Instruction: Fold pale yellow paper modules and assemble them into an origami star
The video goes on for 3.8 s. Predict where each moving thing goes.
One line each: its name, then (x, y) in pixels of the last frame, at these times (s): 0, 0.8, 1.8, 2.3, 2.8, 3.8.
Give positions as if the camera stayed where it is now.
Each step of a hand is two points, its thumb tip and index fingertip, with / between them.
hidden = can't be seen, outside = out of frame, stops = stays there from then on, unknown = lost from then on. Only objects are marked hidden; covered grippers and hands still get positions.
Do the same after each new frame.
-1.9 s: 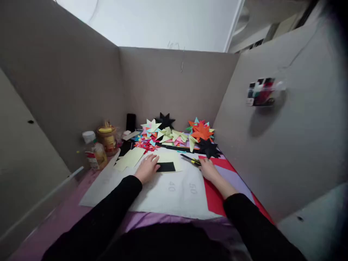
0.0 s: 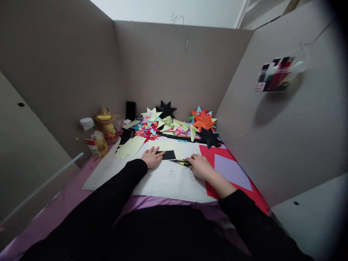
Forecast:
yellow and black utility knife: (184, 163) (178, 167) (187, 162) (179, 165) (175, 165) (157, 170)
left hand: (162, 156)/(165, 151) (157, 158)/(163, 153) stops
right hand: (191, 165)/(187, 160) (187, 169)/(183, 164) (192, 165)/(188, 160) (185, 168)/(181, 162) (182, 168)/(179, 163) (167, 172)/(164, 168)

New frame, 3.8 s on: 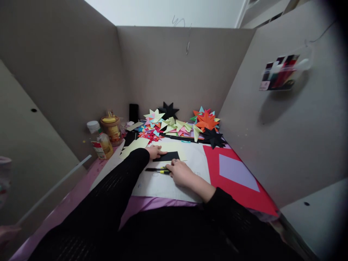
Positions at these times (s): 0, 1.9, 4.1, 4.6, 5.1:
yellow and black utility knife: (162, 171) (211, 158) stops
black paper rectangle: (168, 157) (125, 153) stops
left hand: (159, 158)/(165, 154) (142, 150)/(144, 147) (164, 152)/(163, 148) (165, 153)/(164, 151) (164, 150)/(163, 148)

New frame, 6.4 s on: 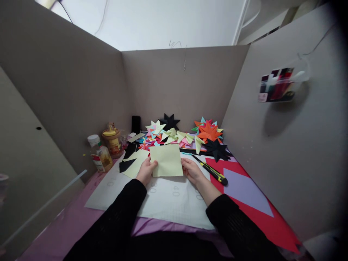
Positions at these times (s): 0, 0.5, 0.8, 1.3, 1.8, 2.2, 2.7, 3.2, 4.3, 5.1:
pale yellow paper sheet: (166, 160) (166, 159) (164, 164) (165, 161) (167, 163) (167, 164) (176, 163) (178, 162) (166, 163) (167, 162)
pale yellow paper sheet: hidden hidden hidden hidden hidden hidden (161, 163) (144, 152) (145, 158) (145, 158)
left hand: (159, 161)/(158, 155) (159, 160)/(159, 156) (161, 163)/(156, 151) (171, 172)/(172, 167) (169, 175)/(173, 167) (169, 173)/(171, 169) (156, 158)/(156, 161) (141, 160)/(141, 162) (159, 172)/(159, 165) (157, 168)/(155, 169)
right hand: (181, 161)/(178, 161) (181, 159)/(177, 164) (175, 165)/(175, 155) (163, 182)/(170, 155) (166, 179)/(175, 153) (165, 180)/(173, 153) (178, 162)/(177, 157) (189, 167)/(187, 156) (180, 168)/(182, 170) (180, 163)/(182, 167)

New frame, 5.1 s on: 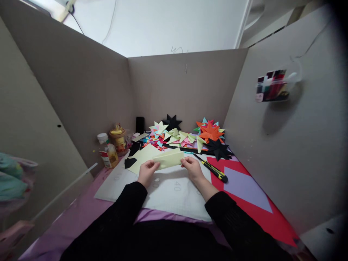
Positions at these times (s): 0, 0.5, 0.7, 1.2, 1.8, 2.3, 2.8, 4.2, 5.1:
pale yellow paper sheet: (169, 159) (170, 162) (170, 163) (170, 163) (170, 164) (171, 164) (172, 167) (173, 168) (174, 170)

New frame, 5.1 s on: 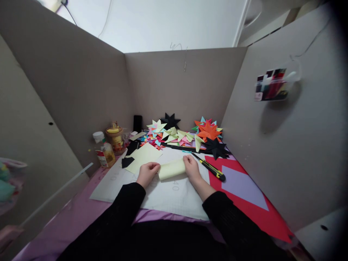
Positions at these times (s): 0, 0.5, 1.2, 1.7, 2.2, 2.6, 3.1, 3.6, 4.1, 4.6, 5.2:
pale yellow paper sheet: (172, 170) (166, 167) (166, 167) (165, 167) (167, 165) (168, 163) (166, 168) (166, 163) (171, 162) (171, 168) (170, 167)
left hand: (160, 166)/(160, 167) (154, 167)/(156, 169) (154, 167)/(156, 169) (154, 167)/(155, 169) (155, 163)/(157, 165) (154, 162)/(155, 163) (166, 173)/(165, 161) (153, 168)/(160, 170) (163, 175)/(171, 172) (164, 176)/(169, 177) (161, 179)/(168, 182)
right hand: (185, 156)/(184, 160) (166, 181)/(160, 173) (166, 182)/(164, 173) (173, 173)/(173, 167) (179, 163)/(179, 152) (181, 162)/(184, 150) (175, 174)/(171, 173) (180, 171)/(174, 172) (178, 172)/(174, 174) (182, 175)/(174, 176) (178, 166)/(175, 168)

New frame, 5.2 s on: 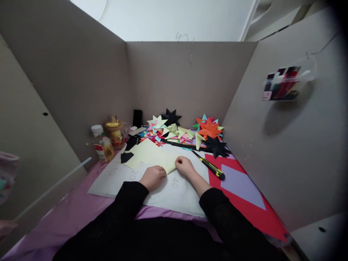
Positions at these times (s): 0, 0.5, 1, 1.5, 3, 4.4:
left hand: (161, 176)/(167, 179) (168, 176)/(171, 172) (169, 176)/(169, 177) unknown
right hand: (177, 163)/(175, 165) (176, 162)/(175, 164) (176, 162)/(175, 163) (176, 162)/(175, 163) (177, 170)/(171, 171) (178, 175)/(168, 175)

